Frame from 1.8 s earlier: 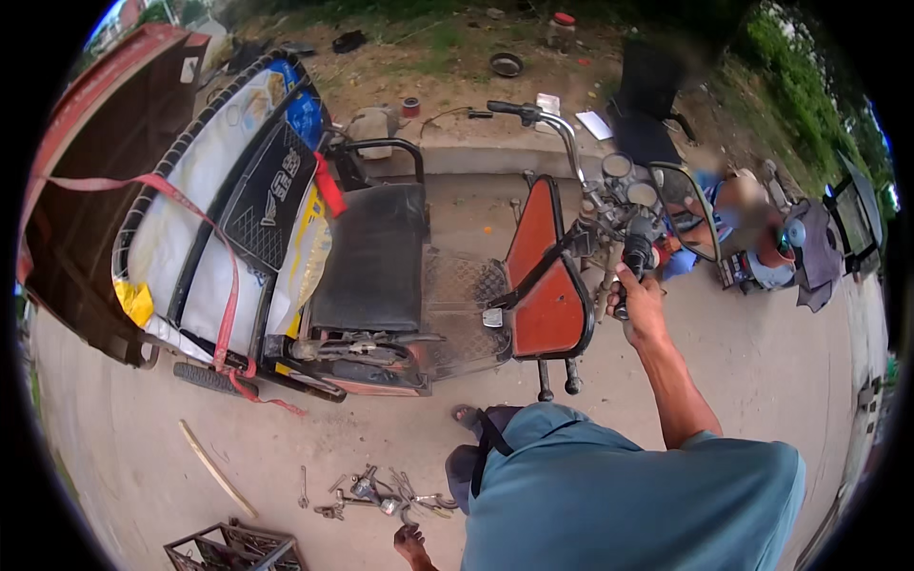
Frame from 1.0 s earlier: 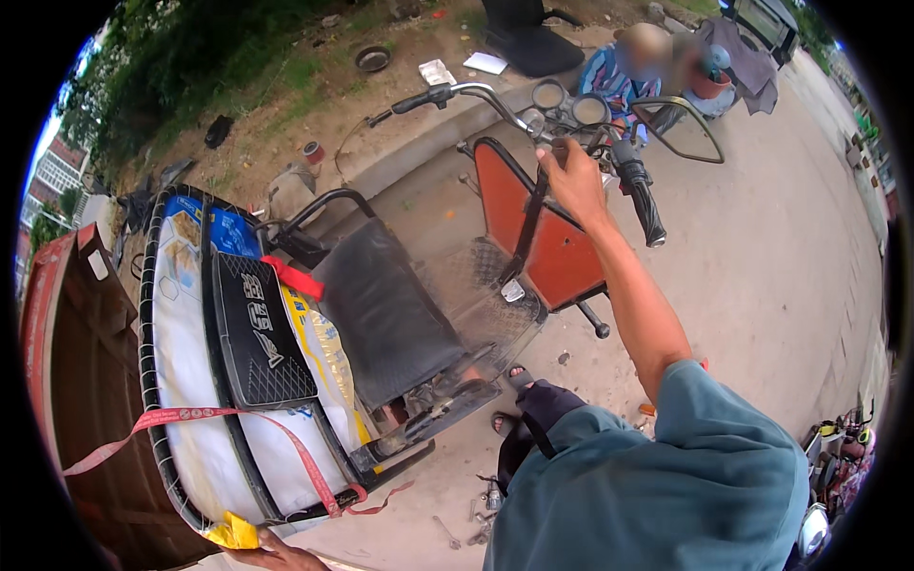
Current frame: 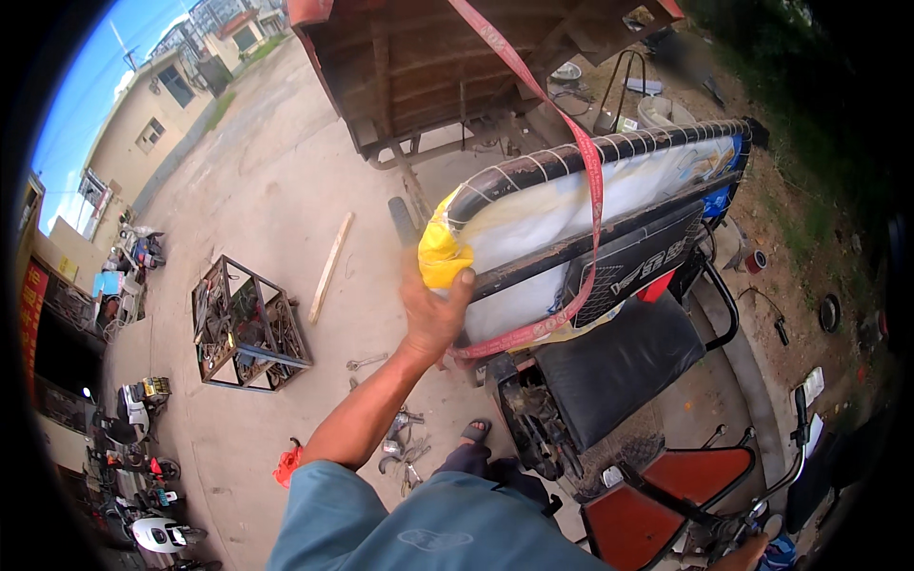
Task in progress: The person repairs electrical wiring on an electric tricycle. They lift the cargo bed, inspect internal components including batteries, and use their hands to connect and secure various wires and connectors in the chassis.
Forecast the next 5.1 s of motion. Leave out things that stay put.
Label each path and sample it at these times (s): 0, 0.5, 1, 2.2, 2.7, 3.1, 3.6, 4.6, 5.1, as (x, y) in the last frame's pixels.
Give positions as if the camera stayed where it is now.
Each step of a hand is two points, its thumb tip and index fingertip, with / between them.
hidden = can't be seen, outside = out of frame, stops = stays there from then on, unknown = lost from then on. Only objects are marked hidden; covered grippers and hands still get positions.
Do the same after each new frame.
left hand: (472, 269)/(441, 246) (493, 281)/(459, 246) (509, 306)/(479, 251) (514, 297)/(486, 248) (509, 305)/(486, 255) (511, 305)/(487, 249) (454, 248)/(424, 204) (442, 286)/(404, 237) (471, 289)/(446, 250)
right hand: (770, 525)/(768, 537) (746, 555)/outside outside outside outside outside (688, 552)/(684, 558) (750, 539)/(753, 541) (756, 512)/(768, 519)

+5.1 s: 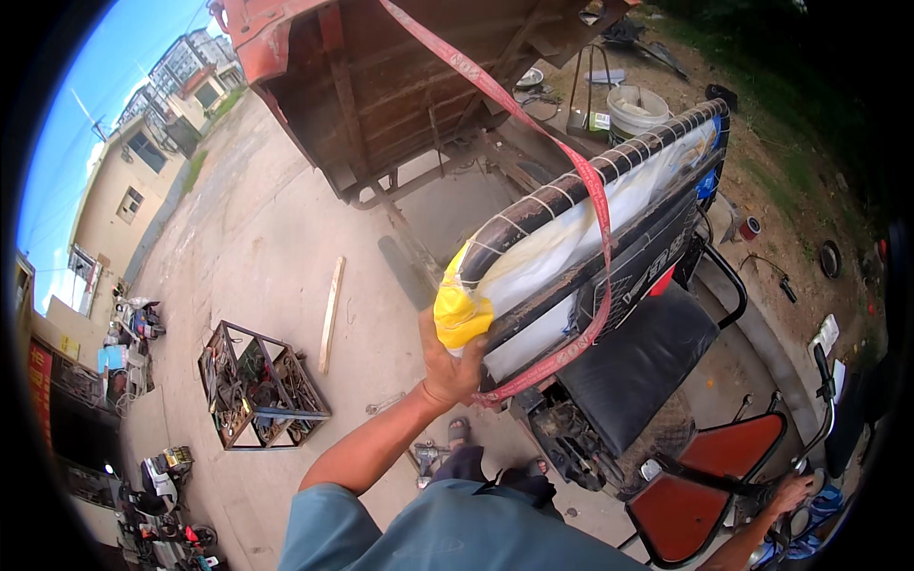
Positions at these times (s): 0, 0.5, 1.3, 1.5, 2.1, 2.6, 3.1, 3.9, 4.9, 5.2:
left hand: (487, 336)/(456, 302) (522, 362)/(497, 306) (424, 336)/(456, 343) (378, 323)/(412, 321) (369, 288)/(400, 290) (382, 301)/(409, 310) (395, 315)/(422, 325) (415, 406)/(430, 407) (406, 389)/(413, 380) (421, 344)/(426, 340)
right hand: (804, 475)/(817, 479) (694, 479)/(712, 472) (400, 347)/(414, 320) (408, 325)/(422, 305) (376, 301)/(396, 280) (371, 321)/(384, 296) (418, 360)/(427, 340) (415, 374)/(427, 352) (421, 380)/(430, 357) (435, 365)/(450, 347)

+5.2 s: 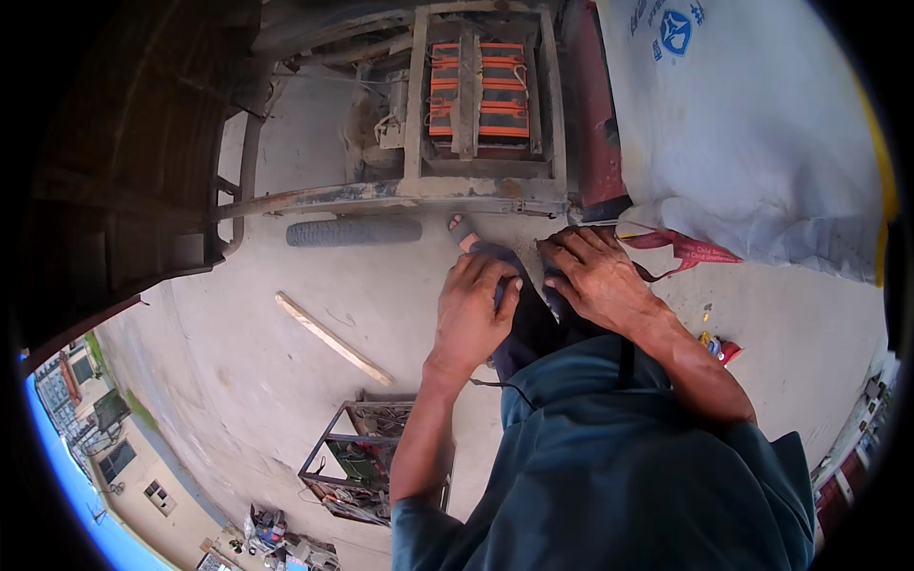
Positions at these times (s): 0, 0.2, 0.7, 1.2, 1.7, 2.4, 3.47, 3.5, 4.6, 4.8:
left hand: (511, 285)/(510, 273) (463, 243)/(461, 233) (379, 186)/(375, 181) (390, 183)/(388, 186) (368, 113)/(371, 117) (383, 73)/(390, 76) (390, 98)/(394, 104) (390, 97)/(394, 103) (397, 88)/(401, 87) (399, 83)/(403, 80)
right hand: (555, 283)/(545, 246) (533, 244)/(528, 203) (459, 86)/(466, 63) (417, 24)/(426, 4) stops

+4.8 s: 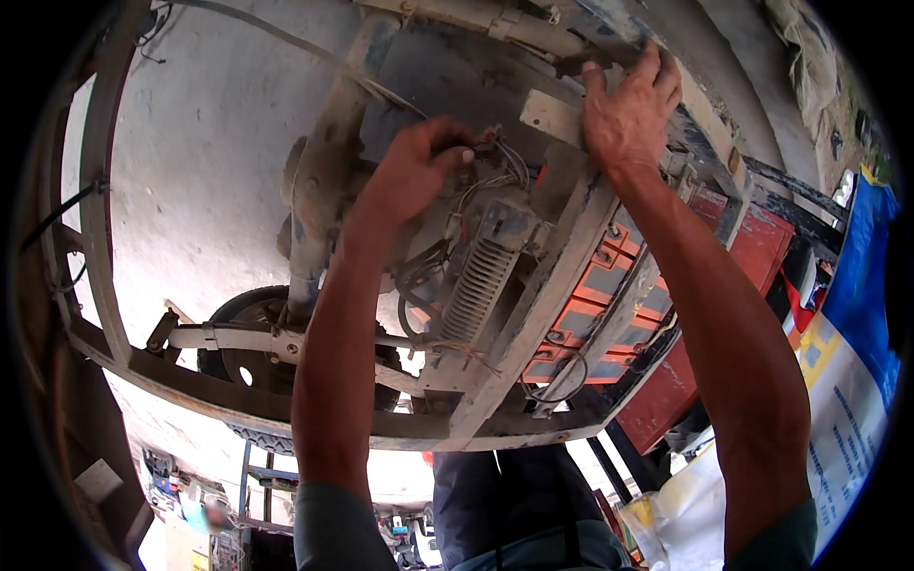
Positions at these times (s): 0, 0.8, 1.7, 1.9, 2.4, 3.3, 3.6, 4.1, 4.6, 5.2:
left hand: (465, 156)/(472, 144) (445, 166)/(461, 150) (438, 193)/(450, 200) (448, 191)/(462, 193) (438, 202)/(444, 184) (429, 194)/(436, 178) (447, 224)/(445, 187) (452, 249)/(454, 198) (449, 245)/(459, 210) (443, 233)/(454, 208)

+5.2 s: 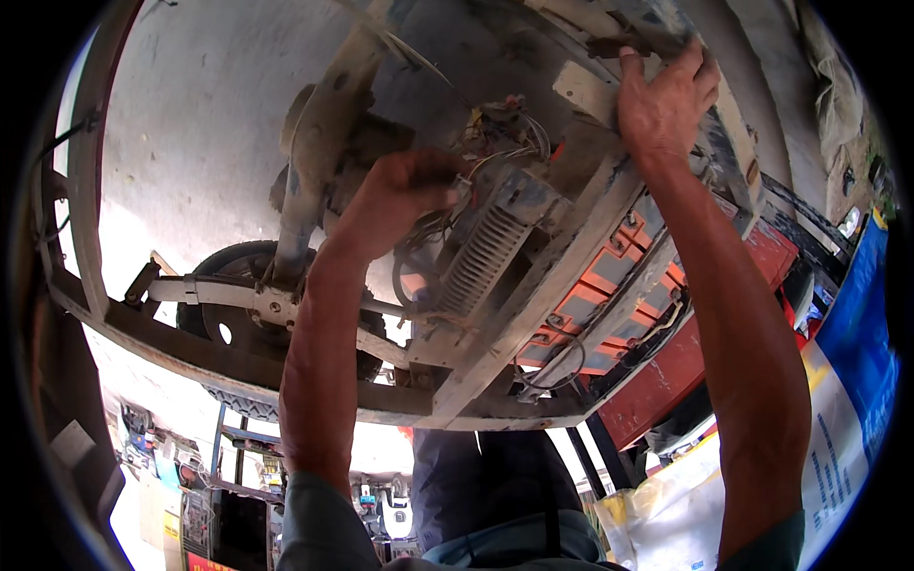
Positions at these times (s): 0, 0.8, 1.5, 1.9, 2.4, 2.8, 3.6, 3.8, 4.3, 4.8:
wire bundle with plastic connectors: (497, 134) (497, 135) (503, 121) (505, 121) (487, 115) (488, 128) (503, 124) (493, 118) (492, 125) (502, 130)
left hand: (450, 199)/(464, 174) (426, 211)/(421, 218) (460, 98)/(469, 98) (490, 101)/(489, 107) (471, 109)/(472, 107) (469, 115)/(458, 101) (502, 127)/(498, 124) (494, 125)/(495, 118) (480, 112)/(490, 106) (530, 116)/(499, 121)

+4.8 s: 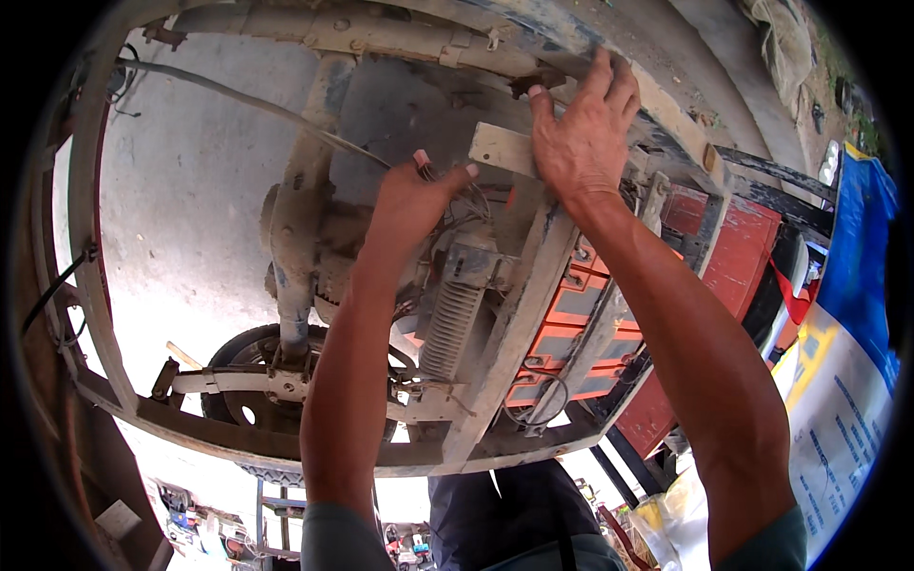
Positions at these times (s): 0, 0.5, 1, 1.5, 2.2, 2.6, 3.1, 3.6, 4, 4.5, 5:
wire bundle with plastic connectors: (448, 193) (435, 183) (417, 189) (429, 203) (438, 197) (441, 194) (434, 186) (426, 199) (428, 206) (431, 194) (439, 191)
left hand: (468, 174)/(446, 182) (448, 195)/(438, 168) (415, 193)/(407, 179) (405, 243)/(398, 235) (413, 205)/(407, 203) (413, 209)/(410, 200) (408, 194)/(406, 196) (397, 204)/(398, 196) (394, 215)/(404, 199) (395, 190)/(408, 179) (428, 213)/(422, 204)

